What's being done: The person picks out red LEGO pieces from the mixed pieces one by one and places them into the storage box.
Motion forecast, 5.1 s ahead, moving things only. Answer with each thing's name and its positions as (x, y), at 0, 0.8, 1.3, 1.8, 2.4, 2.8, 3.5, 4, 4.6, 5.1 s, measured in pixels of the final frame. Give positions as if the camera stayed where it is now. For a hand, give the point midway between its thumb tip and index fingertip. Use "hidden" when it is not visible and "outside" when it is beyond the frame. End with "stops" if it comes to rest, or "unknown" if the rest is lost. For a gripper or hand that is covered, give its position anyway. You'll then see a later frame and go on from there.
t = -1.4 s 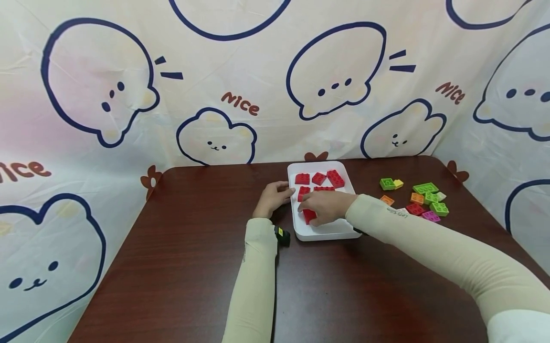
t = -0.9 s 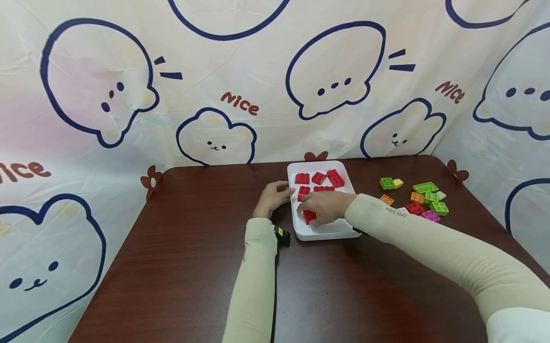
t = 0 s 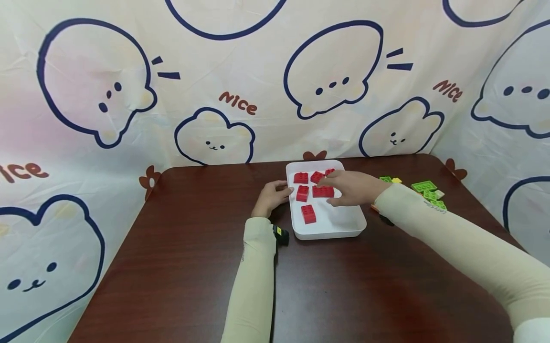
red LEGO brick: (413, 207) (413, 207) (413, 207) (413, 207) (413, 207) (413, 207) (414, 207) (413, 207) (408, 200) (396, 196)
right hand: (318, 197) (343, 186) (361, 185) (378, 189) (390, 201) (397, 206) (402, 211) (402, 211) (395, 203) (385, 199)

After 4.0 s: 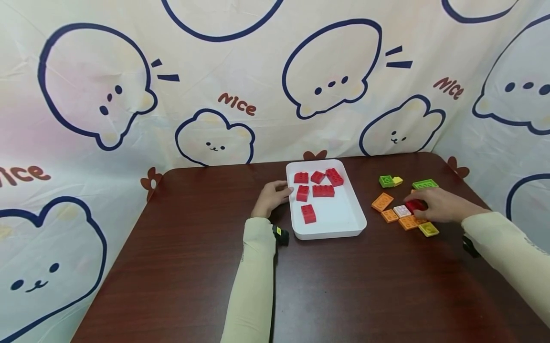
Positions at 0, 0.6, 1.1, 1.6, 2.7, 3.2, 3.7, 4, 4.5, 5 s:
red LEGO brick: (414, 206) (408, 199) (397, 195) (390, 193) (356, 193) (339, 201) (334, 205) stops
right hand: (403, 210) (395, 202) (386, 199) (378, 196) (346, 197) (330, 206) (326, 211) (325, 212) stops

